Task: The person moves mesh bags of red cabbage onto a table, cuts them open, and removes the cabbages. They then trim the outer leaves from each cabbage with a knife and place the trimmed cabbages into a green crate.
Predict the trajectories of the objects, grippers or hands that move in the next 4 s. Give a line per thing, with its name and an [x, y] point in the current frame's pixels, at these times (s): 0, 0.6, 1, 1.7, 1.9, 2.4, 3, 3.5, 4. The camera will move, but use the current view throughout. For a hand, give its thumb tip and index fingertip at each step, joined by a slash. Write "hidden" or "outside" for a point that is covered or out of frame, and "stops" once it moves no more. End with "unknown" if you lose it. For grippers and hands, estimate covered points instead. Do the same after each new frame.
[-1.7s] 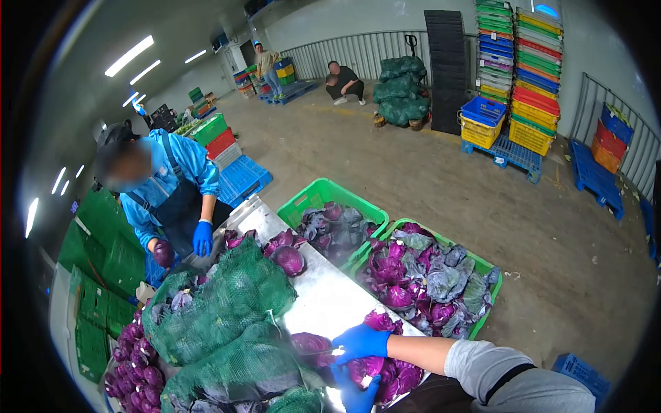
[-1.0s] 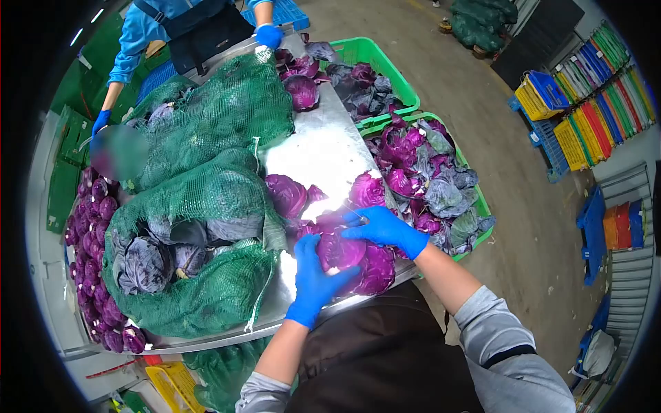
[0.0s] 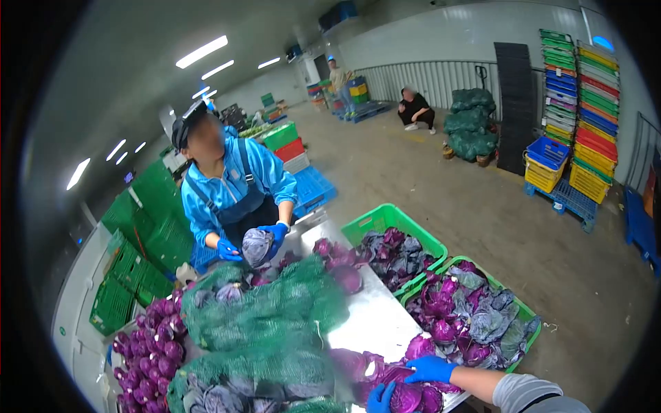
red cabbage: [399, 393] [397, 389] [380, 373] [382, 382] [380, 388] [374, 388] [389, 394] [375, 382] [369, 385]
knife: [397, 367] [397, 364] [396, 361] [396, 355] [399, 356] [373, 387] [408, 384] [426, 393] [418, 338]
bunch of purple cabbage leaves: [429, 392] [429, 392] [441, 354] [429, 340] stops
left hand: [417, 412]/[390, 385] [400, 403]/[382, 377] [373, 380]/[354, 365] [358, 383]/[370, 375] [354, 390]/[370, 380] [348, 389]/[369, 377] [363, 389]/[386, 380] [356, 380]/[375, 367] [395, 384]/[385, 368]
right hand: [404, 383]/[405, 370] [409, 380]/[409, 367] [442, 337]/[445, 329] [402, 378]/[403, 359] [412, 371]/[412, 355] [386, 396]/[385, 371] [423, 400]/[417, 394] [436, 403]/[431, 391] [424, 369]/[423, 357]

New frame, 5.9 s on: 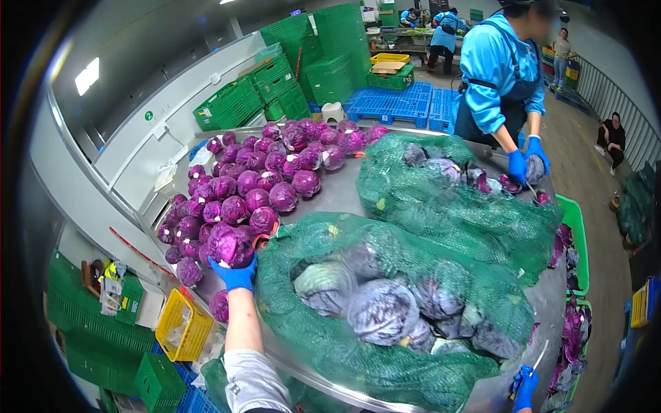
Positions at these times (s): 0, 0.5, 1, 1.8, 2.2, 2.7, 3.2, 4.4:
red cabbage: [231, 246] [206, 178] hidden hidden hidden hidden hidden hidden
red cabbage with gray outer leaves: [382, 311] [382, 311] [382, 311] [385, 308] [359, 291] [364, 303] hidden [528, 378]
knife: [535, 363] [537, 365] [535, 363] [531, 359] hidden hidden hidden [551, 393]
left hand: [214, 250]/[224, 232] [226, 182]/[229, 178] [444, 394]/[481, 354] [454, 372]/[447, 340] [398, 336]/[372, 294] [409, 338]/[392, 295] unknown
right hand: [525, 369]/[524, 368] [530, 368]/[527, 372] [524, 367]/[522, 370] [517, 373]/[516, 373] [511, 377]/[507, 376] [514, 375]/[510, 377] unknown

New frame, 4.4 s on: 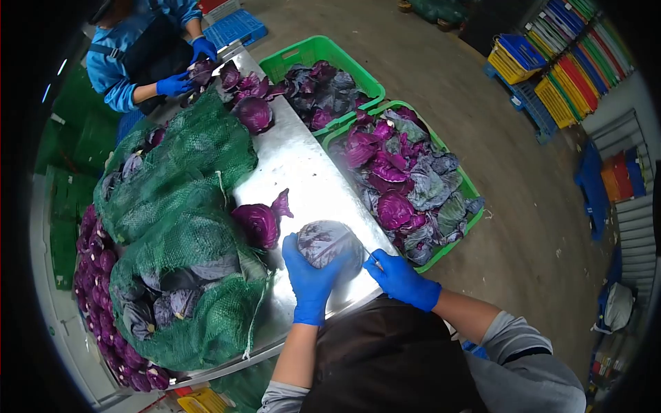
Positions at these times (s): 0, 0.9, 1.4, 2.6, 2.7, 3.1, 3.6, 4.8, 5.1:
red cabbage with gray outer leaves: [328, 249] [328, 242] [332, 242] [319, 267] [328, 266] [329, 256] [327, 248] [329, 265] [332, 267]
knife: [366, 252] [363, 245] hidden [404, 181] [403, 186] [330, 230] [320, 230] [327, 214] [329, 210]
left hand: [345, 255]/[299, 237] [349, 248]/[301, 227] [346, 252]/[305, 225] [333, 284]/[285, 252] [336, 286]/[295, 243] [348, 282]/[295, 252] [342, 263]/[295, 240] [338, 293]/[293, 256] [339, 298]/[305, 249]
right hand: [373, 274]/[373, 270] [367, 259]/[369, 258] [367, 255]/[362, 225] [403, 201]/[407, 191] [401, 208]/[409, 194] [344, 255]/[340, 237] [325, 246]/[319, 230] [341, 244]/[342, 238] [340, 235]/[342, 210]

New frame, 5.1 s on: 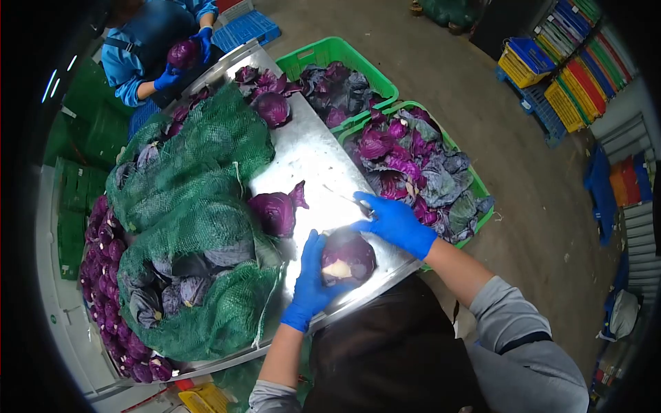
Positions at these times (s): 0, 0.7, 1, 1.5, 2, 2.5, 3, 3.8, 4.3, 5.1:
red cabbage with gray outer leaves: [346, 258] [335, 243] [338, 238] [333, 255] [325, 247] [338, 243] [330, 236] [330, 251] [332, 253] [331, 238]
knife: [346, 199] [331, 227] [326, 227] [362, 186] [378, 197] [356, 214] [327, 235] [337, 229] [343, 226] [324, 214]
large purple cabbage leaf: hidden hidden hidden hidden [367, 230] [363, 190] [353, 156] stops
left hand: [353, 286]/[321, 236] [355, 255]/[309, 226] [360, 252]/[320, 221] [348, 281]/[297, 245] [337, 273]/[296, 233] [356, 257]/[306, 228] [354, 252]/[313, 222] [346, 274]/[302, 238] [347, 270]/[300, 243] [356, 252]/[297, 234]
right hand: [356, 223]/[358, 199] [350, 241]/[353, 203] [350, 234]/[346, 208] [358, 209]/[367, 195] [377, 221]/[383, 203] [363, 224]/[370, 219] [349, 246]/[350, 211] [336, 241]/[348, 204] [359, 241]/[353, 218] [346, 229]/[344, 215]

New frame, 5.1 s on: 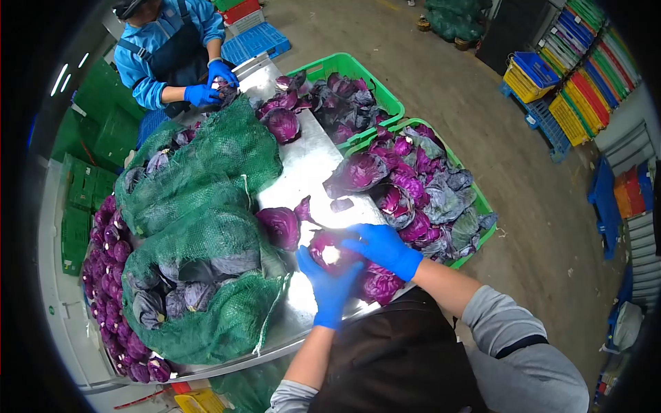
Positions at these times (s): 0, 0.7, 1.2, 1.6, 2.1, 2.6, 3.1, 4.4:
red cabbage with gray outer leaves: [335, 252] [337, 235] [346, 249] [332, 258] [321, 257] [331, 257] [336, 265] [274, 242]
knife: [328, 228] [335, 229] [345, 213] [353, 201] [383, 215] [340, 236] hidden [358, 176]
left hand: [358, 266]/[302, 247] [355, 247]/[311, 214] [359, 259]/[318, 220] [347, 282]/[299, 244] [330, 281]/[295, 244] [348, 272]/[300, 242] [340, 286]/[311, 241] [304, 245]/[279, 217]
right hand: [349, 244]/[348, 230] [353, 241]/[355, 203] [345, 203]/[348, 193] [340, 224]/[349, 209] [379, 228]/[385, 229] [345, 245]/[344, 237] [343, 245]/[345, 215] [368, 203]/[374, 183]

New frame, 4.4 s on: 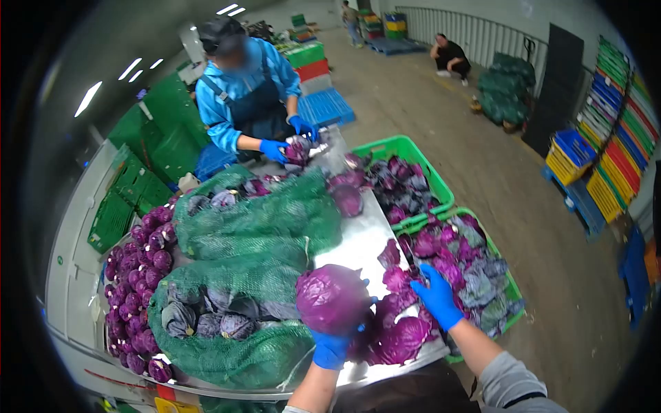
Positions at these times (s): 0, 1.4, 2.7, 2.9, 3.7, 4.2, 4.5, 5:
red cabbage with gray outer leaves: [333, 299] [133, 328] hidden hidden hidden hidden hidden hidden
knife: [409, 258] [376, 320] [368, 334] [391, 321] [465, 266] [451, 262] [481, 269] [488, 301]
pile of purple cabbage trimmings: [396, 330] [396, 330] [386, 332] [383, 337] [425, 284] [440, 285] [469, 283] [489, 295]
left hand: [357, 307]/[341, 281] [123, 336]/[130, 327] [199, 278]/[216, 261] [345, 367]/[354, 331] [406, 314]/[392, 266] [424, 289]/[432, 263] [459, 288]/[462, 283] [475, 314]/[484, 302]
right hand: [413, 282]/[421, 266] [375, 335]/[377, 341] [368, 347]/[375, 343] [395, 347]/[407, 334] [462, 275]/[469, 263] [448, 269]/[445, 265] [471, 276]/[474, 269] [484, 311]/[496, 301]

